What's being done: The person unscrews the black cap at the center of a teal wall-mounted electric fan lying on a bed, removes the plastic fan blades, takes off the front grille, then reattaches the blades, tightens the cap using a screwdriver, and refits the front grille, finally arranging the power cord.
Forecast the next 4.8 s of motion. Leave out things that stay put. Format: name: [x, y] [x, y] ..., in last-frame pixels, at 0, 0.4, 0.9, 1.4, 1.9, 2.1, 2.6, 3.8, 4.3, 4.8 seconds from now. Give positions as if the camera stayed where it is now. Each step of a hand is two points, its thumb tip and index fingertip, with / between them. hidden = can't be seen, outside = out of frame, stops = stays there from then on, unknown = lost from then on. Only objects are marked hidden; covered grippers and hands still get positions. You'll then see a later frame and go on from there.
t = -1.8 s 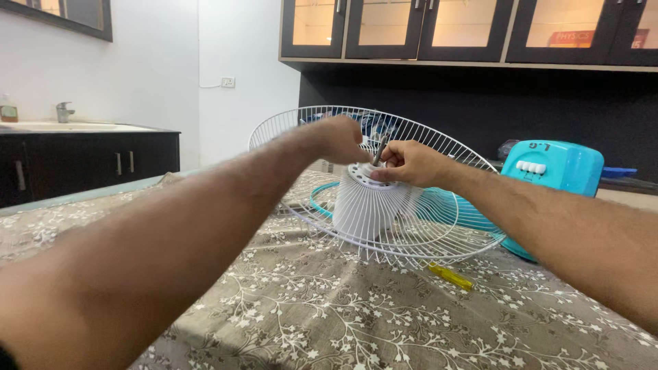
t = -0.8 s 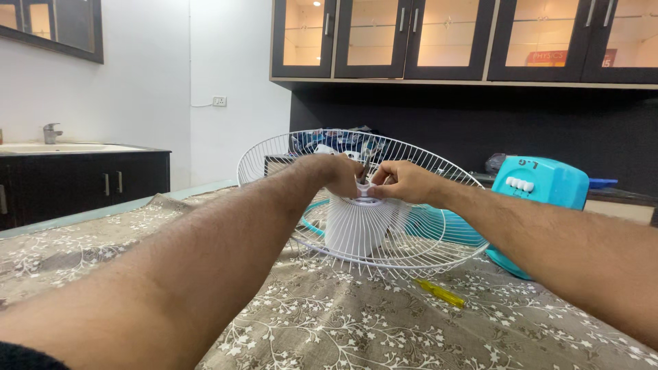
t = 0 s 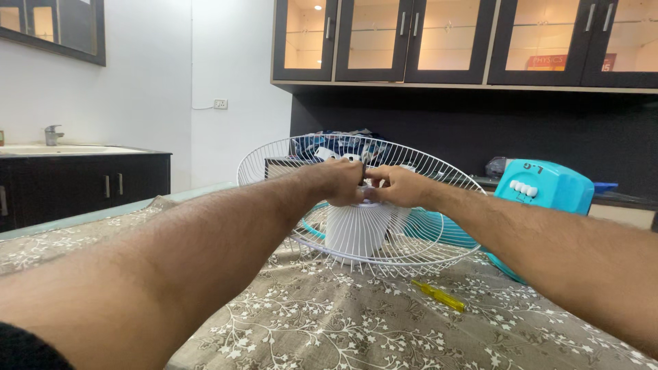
left hand: [365, 198]/[352, 189] [355, 204]/[353, 165] [357, 208]/[352, 173] [365, 209]/[351, 179] [357, 201]/[351, 188] [350, 200]/[352, 187] [352, 201]/[350, 183] [363, 199]/[341, 194] [359, 198]/[341, 192] [354, 194]/[352, 183]
right hand: [363, 195]/[362, 179] [356, 197]/[354, 180] [355, 197]/[362, 185] [354, 190]/[373, 188] [372, 199]/[370, 186] [369, 197]/[371, 186] [361, 197]/[380, 192] [371, 193]/[373, 193] [373, 193]/[375, 194] [365, 194]/[372, 186]

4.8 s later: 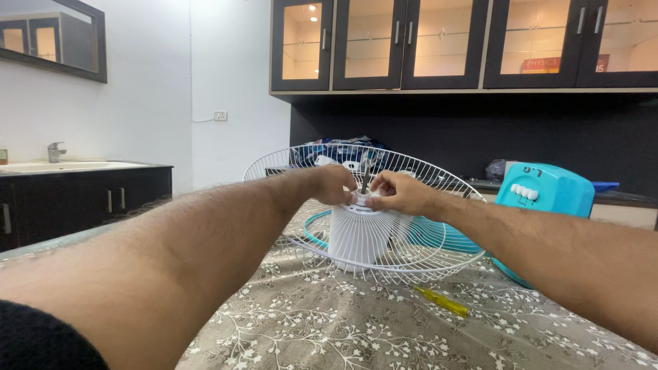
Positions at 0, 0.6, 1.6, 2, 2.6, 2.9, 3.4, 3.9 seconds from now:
white wire rear grille: [363, 209] [367, 206] [369, 217] [372, 222] [375, 224] [371, 211] [361, 209] [357, 220]
white plastic lock nut: [362, 196] [363, 194] [363, 199] [367, 203] [377, 210] [370, 198] [363, 200] [360, 208]
left hand: [355, 203]/[353, 192] [368, 216]/[351, 160] [376, 225]/[359, 183] [376, 216]/[366, 198] [382, 202]/[374, 199] [377, 190]/[366, 186] [370, 191]/[357, 190] [364, 203]/[353, 203]
right hand: [366, 203]/[373, 194] [360, 202]/[358, 186] [367, 206]/[365, 187] [474, 165]/[462, 154] [463, 258]/[454, 221] [458, 248]/[462, 214] [445, 244]/[459, 211] [446, 252]/[450, 220]

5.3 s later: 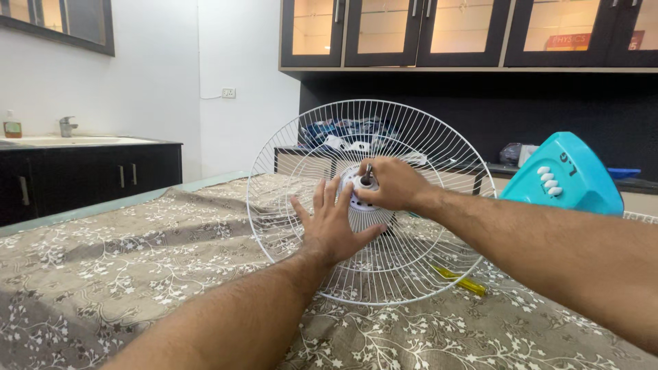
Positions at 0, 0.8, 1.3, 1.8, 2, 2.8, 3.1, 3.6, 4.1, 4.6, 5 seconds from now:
teal electric fan body: [458, 214] [477, 202] [450, 211] [470, 198] [469, 199] [457, 214] stops
translucent plastic fan blades: hidden hidden hidden hidden hidden [600, 237] [600, 237] [600, 237] [600, 237] [600, 237] [611, 227]
left hand: [383, 229]/[346, 182] [383, 229]/[340, 182] [382, 228]/[349, 189] [385, 234]/[347, 191] [384, 233]/[347, 192] [360, 202]/[359, 176] [357, 201]/[370, 179] [356, 201]/[373, 181] [377, 205]/[379, 192] [372, 212]/[374, 208] [355, 197]/[356, 195]
right hand: [357, 190]/[362, 177] [359, 196]/[367, 170] [371, 198]/[372, 179] [365, 200]/[379, 185] [363, 199]/[380, 183] [376, 279]/[373, 232] [373, 276]/[372, 229] [373, 273]/[370, 231] [497, 169]/[495, 164] [602, 210]/[639, 227] [603, 226]/[630, 239]

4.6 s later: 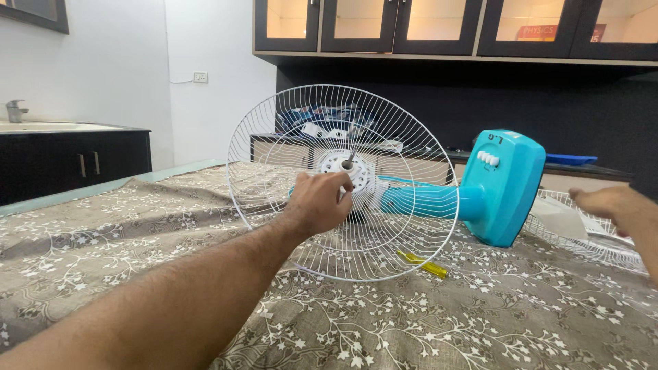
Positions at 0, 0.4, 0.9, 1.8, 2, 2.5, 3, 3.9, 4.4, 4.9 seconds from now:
translucent plastic fan blades: [560, 217] [572, 209] [513, 188] [357, 133] [368, 123] [366, 136] [354, 157] [352, 159] [356, 155] [365, 141]
left hand: [348, 197]/[350, 193] [330, 183]/[331, 181] [324, 142]/[323, 154] [214, 92]/[280, 106] [218, 92]/[282, 106] [261, 90]/[293, 117] [313, 153]/[306, 162] [319, 152]/[317, 158] [321, 146]/[320, 150] [329, 128]/[328, 130]
right hand: [569, 194]/[602, 210] [570, 209]/[594, 221] unknown

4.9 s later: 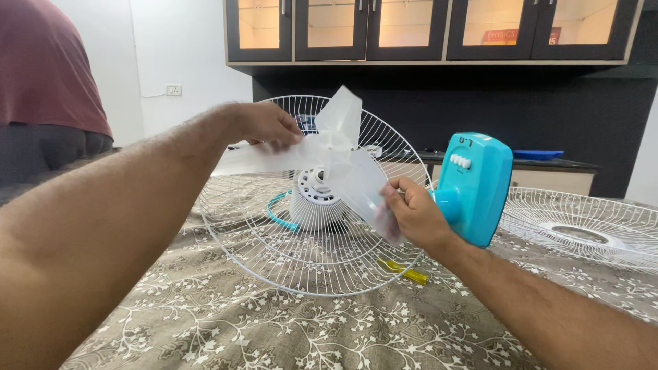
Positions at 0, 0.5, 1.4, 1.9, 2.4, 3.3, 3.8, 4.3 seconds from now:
translucent plastic fan blades: [330, 151] [331, 150] [332, 149] [335, 148] [329, 154] [338, 143] [329, 162] [341, 143]
left hand: [299, 139]/[298, 141] [300, 139]/[299, 143] [303, 137]/[300, 141] [304, 135]/[300, 138] [299, 138]/[295, 142] [273, 39]/[274, 62] [301, 96]/[293, 104] [311, 120]/[300, 119]
right hand: [386, 187]/[380, 196] [384, 192]/[381, 202] [384, 189]/[380, 200] [384, 189]/[381, 198] [382, 193]/[378, 201] [402, 175]/[394, 190] [393, 188]/[389, 200] [402, 176]/[395, 190]

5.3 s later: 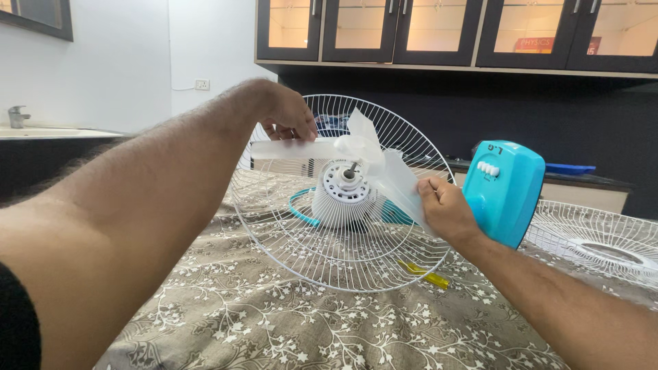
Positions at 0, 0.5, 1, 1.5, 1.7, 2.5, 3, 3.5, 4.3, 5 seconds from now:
translucent plastic fan blades: [362, 153] [353, 160] [355, 167] [352, 169] [353, 170] [346, 172] [341, 168] [338, 170] [335, 167] [341, 168]
black fan cap: hidden hidden hidden hidden hidden hidden hidden hidden [414, 239] [447, 230]
left hand: [313, 139]/[311, 141] [329, 150]/[331, 132] [356, 168]/[356, 145] [355, 164]/[354, 161] [354, 165]/[353, 162] [340, 167]/[338, 163] [333, 167]/[330, 164] [332, 162]/[329, 161] [329, 159]/[326, 157] [337, 162]/[336, 159]
right hand: [421, 183]/[415, 194] [410, 187]/[413, 199] [399, 202]/[408, 203] [484, 210]/[478, 217] [446, 242]/[444, 235] [404, 247]/[408, 237] [377, 256]/[380, 245] [379, 251]/[379, 238] [420, 243]/[418, 227] [443, 221]/[444, 227]

